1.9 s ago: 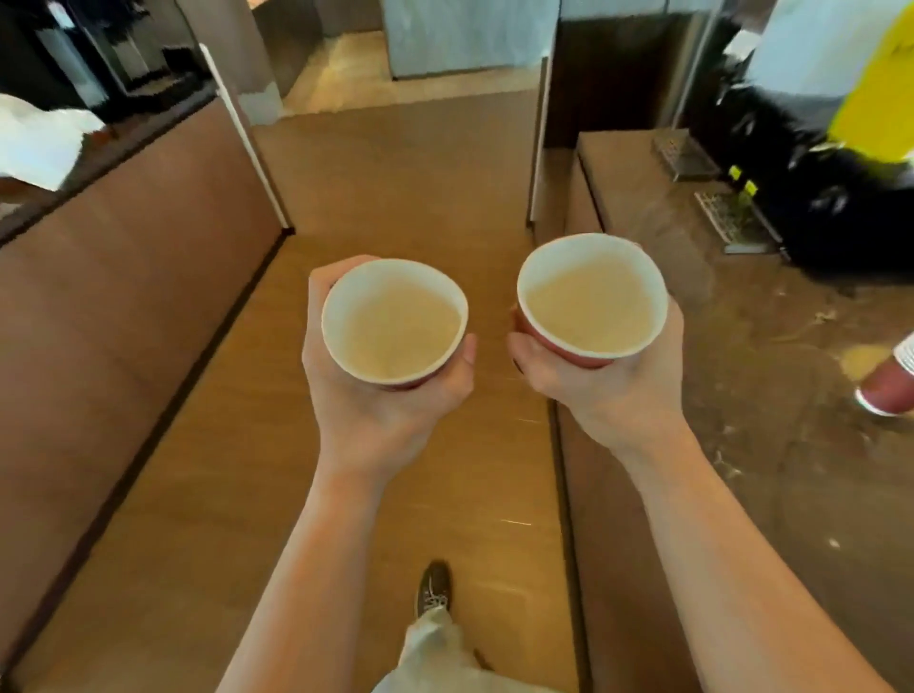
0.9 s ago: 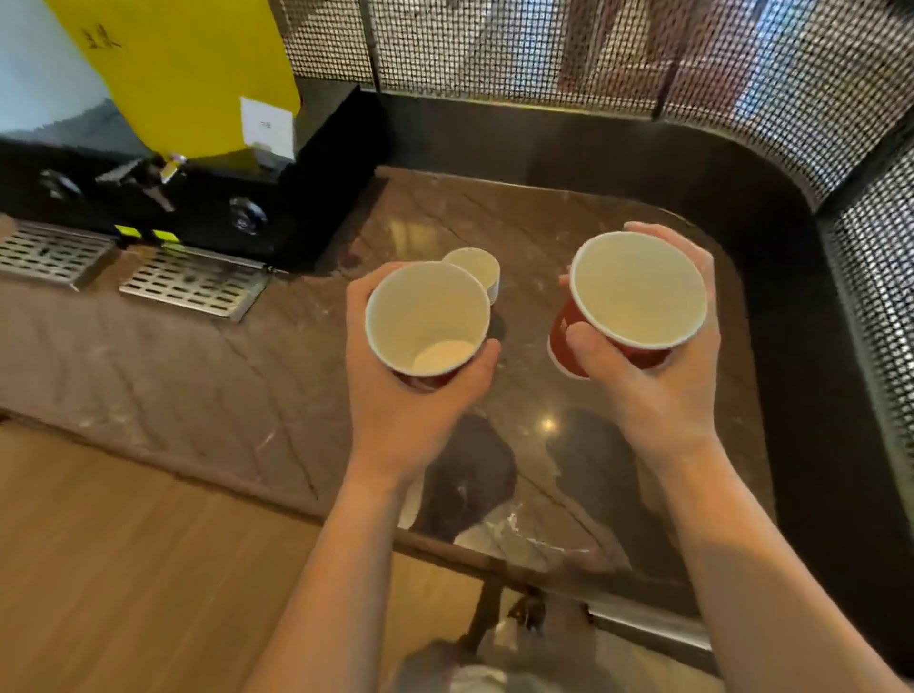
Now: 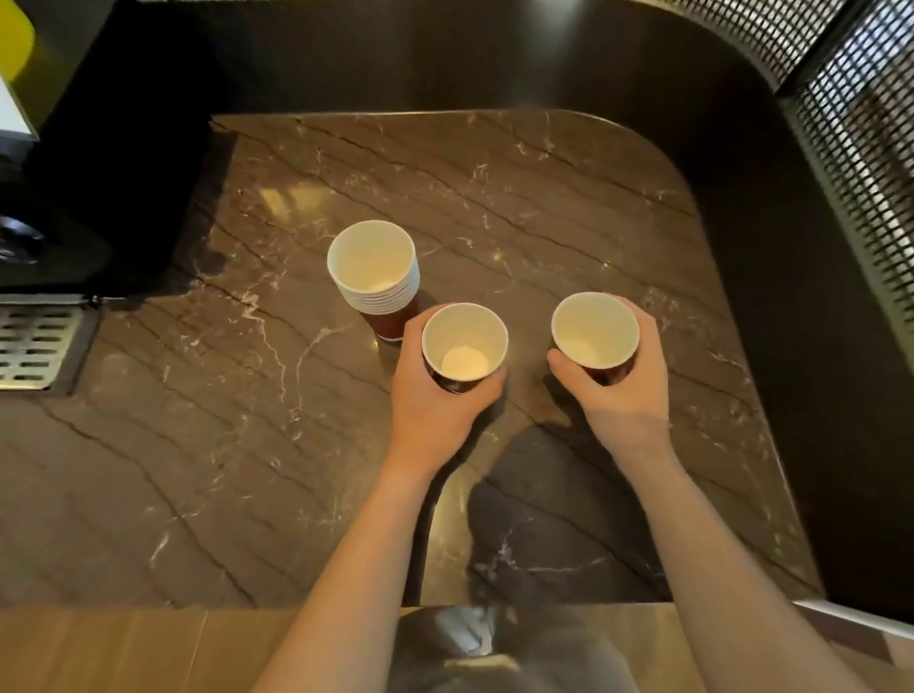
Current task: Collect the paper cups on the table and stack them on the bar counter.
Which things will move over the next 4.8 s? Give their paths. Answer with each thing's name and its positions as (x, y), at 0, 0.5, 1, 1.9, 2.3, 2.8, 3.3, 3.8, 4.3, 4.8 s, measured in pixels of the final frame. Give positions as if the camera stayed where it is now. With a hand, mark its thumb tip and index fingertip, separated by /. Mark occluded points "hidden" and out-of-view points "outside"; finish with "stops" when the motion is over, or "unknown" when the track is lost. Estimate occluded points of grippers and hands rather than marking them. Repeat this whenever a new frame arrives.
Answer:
red paper cup: (464, 349) (470, 355) (470, 355) (614, 232) (653, 289) (624, 323) (536, 262) (515, 246) (485, 237) (485, 237)
red paper cup: (596, 337) (608, 347) (608, 347) (608, 347) (608, 347) (611, 366) (537, 310) (521, 291) (474, 254) (474, 254)
left hand: (501, 372)/(455, 315) (439, 337)/(420, 289) (411, 357)/(411, 296) (577, 287)/(548, 183) (649, 317)/(603, 234) (624, 319)/(578, 262) (543, 262)/(495, 216) (515, 244)/(471, 214) (405, 183)/(378, 105) (250, 235)/(266, 183)
right hand: (547, 359)/(604, 303) (624, 308)/(700, 229) (479, 356)/(516, 284) (726, 280)/(706, 170) (699, 319)/(697, 254) (672, 321)/(666, 278) (572, 270)/(566, 233) (533, 255)/(546, 223) (474, 162)/(504, 102) (341, 239)/(375, 164)

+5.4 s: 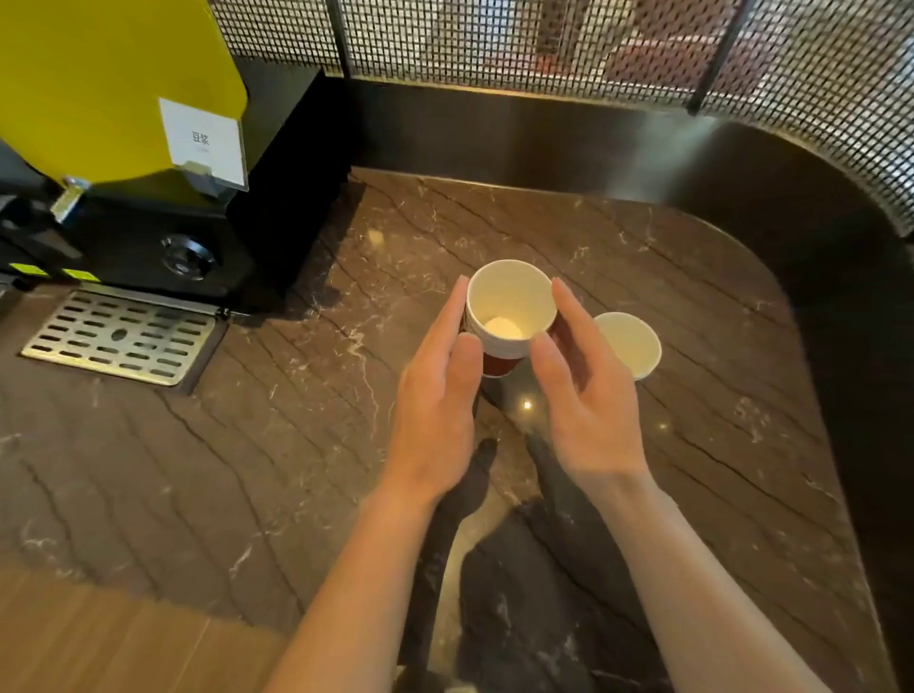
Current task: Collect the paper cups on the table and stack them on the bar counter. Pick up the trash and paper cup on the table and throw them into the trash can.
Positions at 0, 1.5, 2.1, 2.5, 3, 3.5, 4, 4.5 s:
red paper cup: (636, 363) (589, 373) (500, 393) (488, 395) (488, 395) (488, 395) hidden hidden
stack of red paper cups: (508, 316) (596, 317) (496, 336) (480, 339) (480, 339) (480, 339) hidden hidden
left hand: (483, 329)/(466, 266) (623, 318)/(569, 264) (493, 346)/(456, 283) (471, 337)/(446, 259) unknown
right hand: (534, 330)/(557, 274) (649, 336)/(656, 290) (530, 352)/(534, 309) (553, 349)/(565, 298) unknown

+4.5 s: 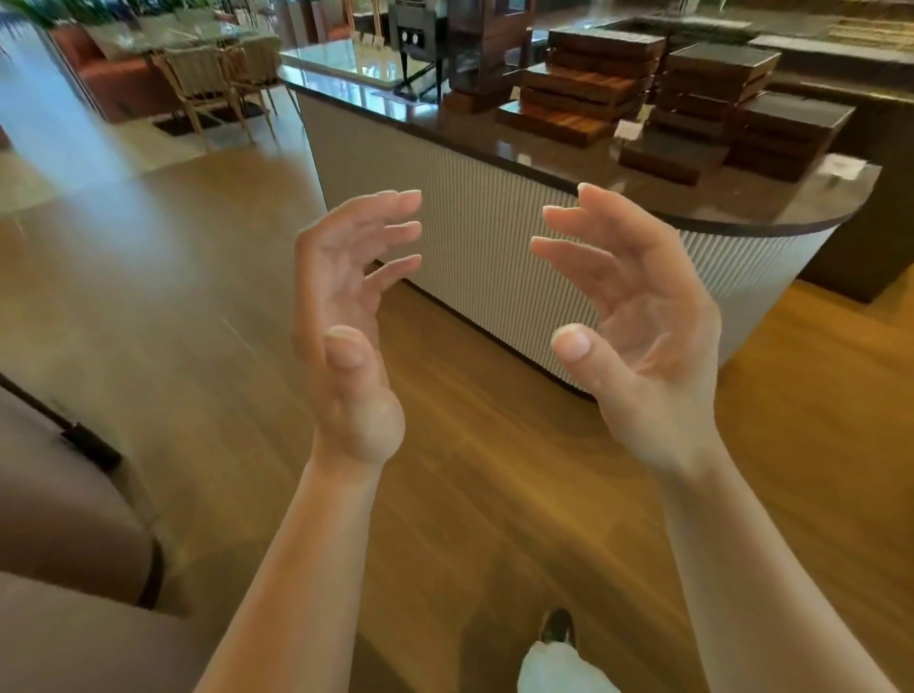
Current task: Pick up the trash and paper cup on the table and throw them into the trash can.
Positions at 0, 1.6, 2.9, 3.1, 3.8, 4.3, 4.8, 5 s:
left hand: (347, 290)/(393, 201) (265, 7)/(259, 8) unknown
right hand: (557, 300)/(583, 198) (302, 23)/(305, 15) outside outside outside outside outside outside

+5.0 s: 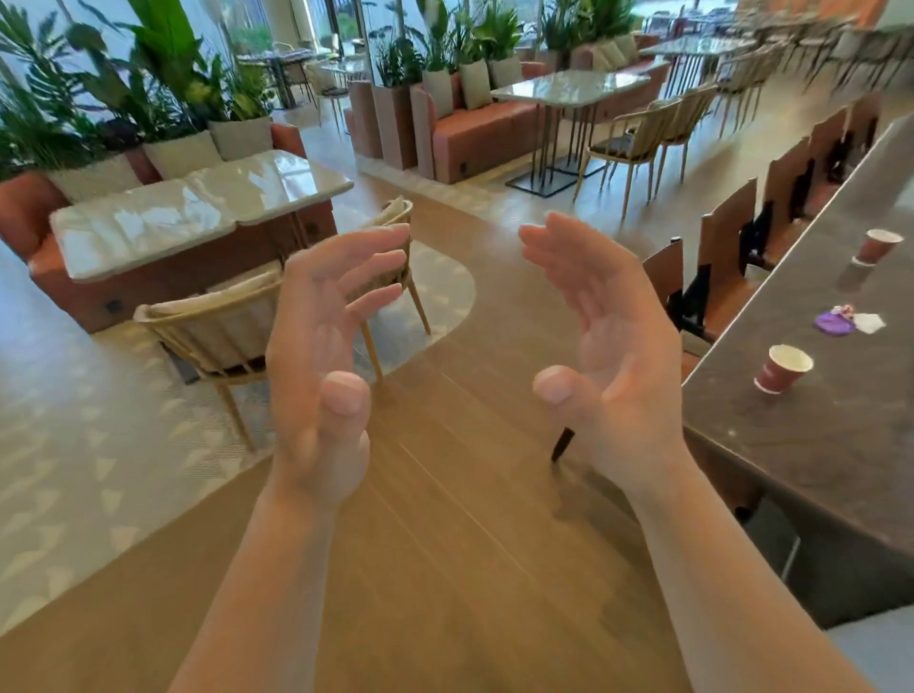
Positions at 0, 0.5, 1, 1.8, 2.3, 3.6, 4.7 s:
left hand: (354, 327)/(383, 236) (432, 125)/(457, 116) (514, 75)/(537, 74) (631, 46)/(651, 50) (717, 43)/(748, 49) (895, 259)/(904, 293) (870, 283)/(858, 313)
right hand: (535, 339)/(544, 228) (495, 142)/(529, 119) (553, 90)/(588, 81) (657, 52)/(688, 46) (724, 47)/(767, 45) (847, 284)/(872, 317) (860, 296)/(877, 315)

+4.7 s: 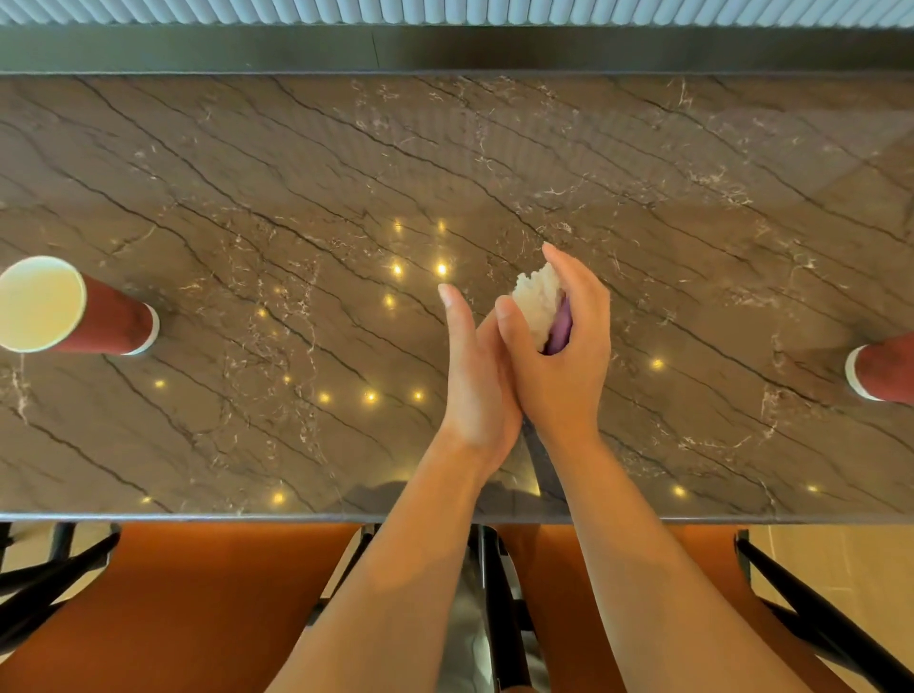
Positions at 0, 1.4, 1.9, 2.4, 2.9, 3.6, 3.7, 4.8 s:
crumpled paper trash with purple lid: (543, 309) (569, 281) (534, 274) (486, 263) (383, 254) (246, 228) (239, 227) hidden
left hand: (453, 289)/(560, 289) (458, 290)/(531, 291) (393, 277)/(511, 251) (348, 285)/(403, 225) (118, 293)/(238, 218) outside (32, 311)/outside unknown
right hand: (507, 300)/(545, 253) (532, 247)/(535, 253) (484, 248)/(497, 241) (427, 227)/(421, 241) (286, 230)/(306, 253) (131, 220)/(153, 218) (125, 221)/(139, 217) unknown

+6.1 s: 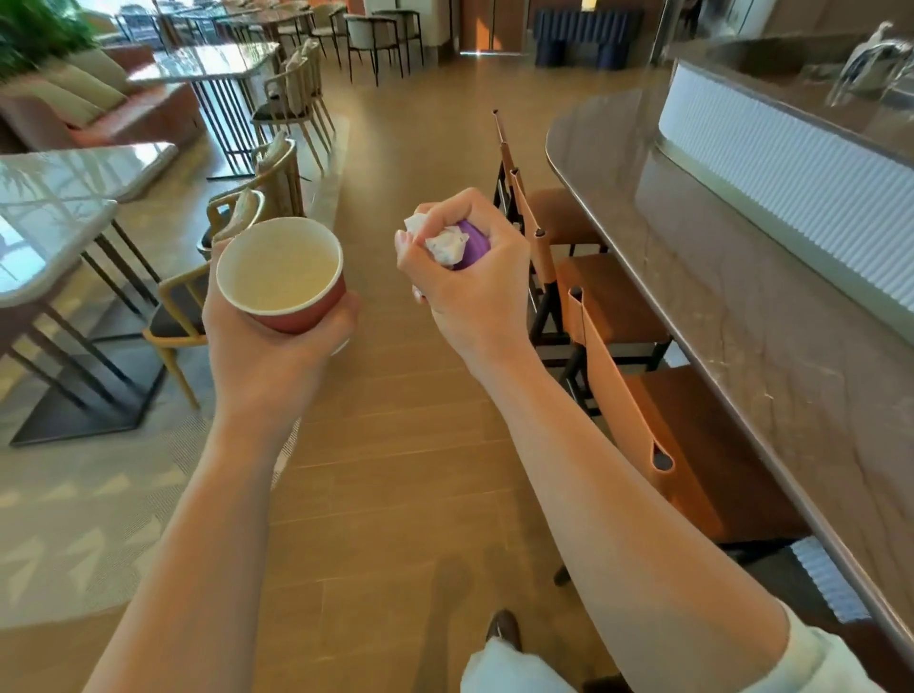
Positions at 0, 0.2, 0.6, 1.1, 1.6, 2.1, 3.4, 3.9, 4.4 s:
crumpled paper trash with purple lid: (448, 243) (437, 134) (390, 97) (354, 30) (366, 3) (353, 1) outside outside outside
red paper cup: (284, 277) (309, 152) (306, 116) (295, 47) (328, 4) (323, 14) outside outside outside
left hand: (355, 295)/(287, 240) (369, 169)/(310, 126) (343, 130)/(304, 95) (321, 61)/(296, 34) (346, 10)/outside (338, 21)/(321, 8) outside outside outside
right hand: (402, 246)/(421, 243) (401, 140)/(417, 133) (365, 102)/(374, 95) (335, 33)/(342, 28) (353, 6)/outside (343, 4)/(347, 0) outside outside outside

